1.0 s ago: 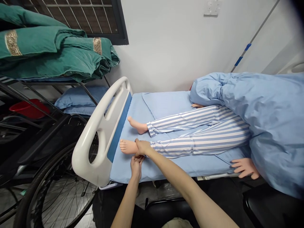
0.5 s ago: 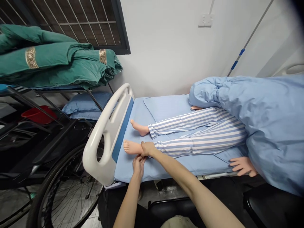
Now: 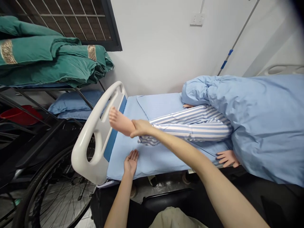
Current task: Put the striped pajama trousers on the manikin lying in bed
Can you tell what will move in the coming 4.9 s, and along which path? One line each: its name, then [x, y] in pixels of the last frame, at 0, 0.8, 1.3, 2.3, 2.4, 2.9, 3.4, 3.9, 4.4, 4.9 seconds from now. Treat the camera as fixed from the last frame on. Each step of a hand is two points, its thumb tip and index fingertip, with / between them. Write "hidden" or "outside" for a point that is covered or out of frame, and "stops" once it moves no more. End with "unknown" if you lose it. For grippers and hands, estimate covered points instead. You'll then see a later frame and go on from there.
manikin's left leg in striped pajama trousers: [173, 131] [178, 108] [170, 141] [173, 127] [166, 122] [178, 108] [171, 140] [173, 143] [171, 133] [176, 108]
left hand: [132, 156]/[132, 151] [132, 149]/[138, 145] [126, 152]/[133, 148] [127, 151]/[136, 146] [127, 150]/[137, 145] [128, 149]/[137, 145] [127, 150]/[135, 145] [128, 149]/[136, 143] [124, 151]/[136, 145] [124, 150]/[136, 143]
right hand: [130, 136]/[131, 128] [148, 81]/[147, 77] [133, 152]/[134, 143] [132, 125]/[132, 115] [136, 108]/[135, 100] [149, 80]/[148, 77] [135, 150]/[136, 141] [136, 150]/[136, 143] [132, 135]/[133, 126] [149, 80]/[147, 78]

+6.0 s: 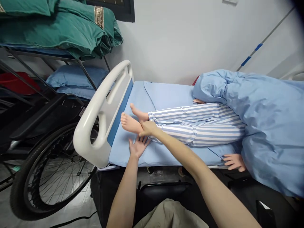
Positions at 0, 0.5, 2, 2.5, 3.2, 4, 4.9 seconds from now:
manikin's left leg in striped pajama trousers: [181, 134] [181, 137] [183, 137] [182, 137] [186, 137] [184, 136] [185, 133]
left hand: [130, 137]/[139, 133] [133, 136]/[140, 132] [134, 135]/[141, 131] [134, 136]/[139, 131] [140, 145]/[138, 142] [155, 135]/[158, 131] [152, 131]/[155, 131]
right hand: [140, 136]/[141, 126] [142, 142]/[142, 133] [145, 137]/[143, 131] [140, 136]/[140, 128] [141, 139]/[141, 131] [180, 129]/[179, 131] [168, 129]/[168, 130]

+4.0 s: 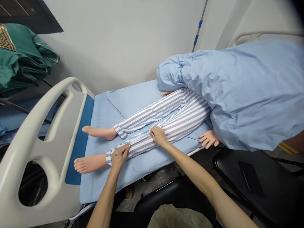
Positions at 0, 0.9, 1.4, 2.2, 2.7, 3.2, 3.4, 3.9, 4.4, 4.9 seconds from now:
manikin's right leg in striped pajama trousers: [150, 115] [150, 115] [150, 115] [148, 110] [151, 110] [155, 89] [155, 88] [153, 98] [152, 113] [153, 99]
left hand: [127, 149]/[127, 145] [123, 147]/[124, 146] [123, 152]/[122, 146] [123, 128]/[120, 124] [124, 131]/[120, 127] [141, 124]/[134, 119] [145, 122]/[138, 117] [133, 129]/[127, 123] [125, 137]/[123, 132] [133, 129]/[128, 124]
right hand: [151, 132]/[151, 134] [138, 138]/[139, 138] unknown

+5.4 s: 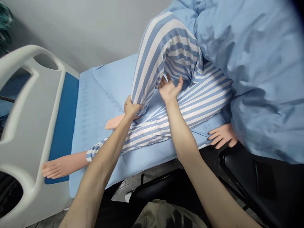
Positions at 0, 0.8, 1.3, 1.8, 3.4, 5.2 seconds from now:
manikin's left leg in striped pajama trousers: [152, 130] [152, 130] [152, 130] [152, 130] [152, 130] [145, 137]
manikin's right leg in striped pajama trousers: [154, 44] [144, 75] [143, 98] [145, 98] [149, 59] [142, 103]
left hand: [140, 107]/[135, 99] [121, 118]/[118, 111] [113, 128]/[109, 119] [114, 128]/[109, 121] [135, 110]/[127, 106] [110, 154]/[114, 142]
right hand: [180, 75]/[169, 75] [176, 78]/[167, 77] [167, 82]/[160, 83] unknown

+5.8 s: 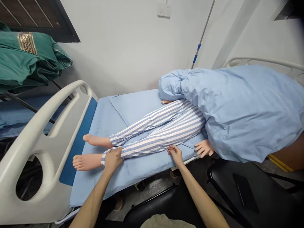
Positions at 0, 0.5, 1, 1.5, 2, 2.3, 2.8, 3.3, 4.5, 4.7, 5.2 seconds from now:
manikin's left leg in striped pajama trousers: [150, 144] [151, 145] [154, 144] [162, 135] [169, 127] [176, 118] [173, 121] [163, 131] [168, 123] [172, 117] [174, 119]
left hand: [119, 156]/[122, 149] [120, 158]/[122, 150] [117, 164]/[120, 154] [124, 158]/[124, 149] [140, 148]/[139, 142] [152, 142]/[149, 134] [150, 142]/[148, 134] [127, 149]/[127, 139] unknown
right hand: [169, 147]/[170, 147] [179, 141]/[174, 143] [189, 138]/[186, 137] [199, 137]/[190, 134] [208, 133]/[197, 127] [213, 128]/[203, 121] [211, 128]/[200, 122] [195, 133]/[188, 129] [203, 128]/[194, 123] [207, 125]/[197, 119] [207, 126]/[198, 121]

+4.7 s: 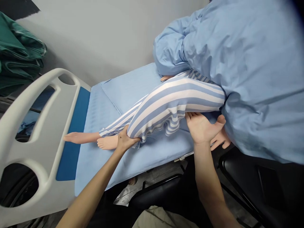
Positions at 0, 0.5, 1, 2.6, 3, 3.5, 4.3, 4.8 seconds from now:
manikin's left leg in striped pajama trousers: [166, 103] [169, 104] [168, 109] [153, 136] [152, 135] [158, 127] [164, 111] [164, 113]
left hand: [139, 137]/[134, 127] [141, 137]/[137, 127] [138, 138]/[135, 127] [120, 155]/[119, 146] [121, 154]/[119, 146] [122, 152]/[120, 142] [132, 144]/[131, 132] [130, 145]/[129, 136]
right hand: [221, 112]/[205, 103] [221, 113]/[206, 105] [212, 118]/[203, 111] [191, 129]/[187, 121] [193, 128]/[187, 120] [204, 126]/[194, 123] [211, 120]/[201, 116] [212, 122]/[202, 119]

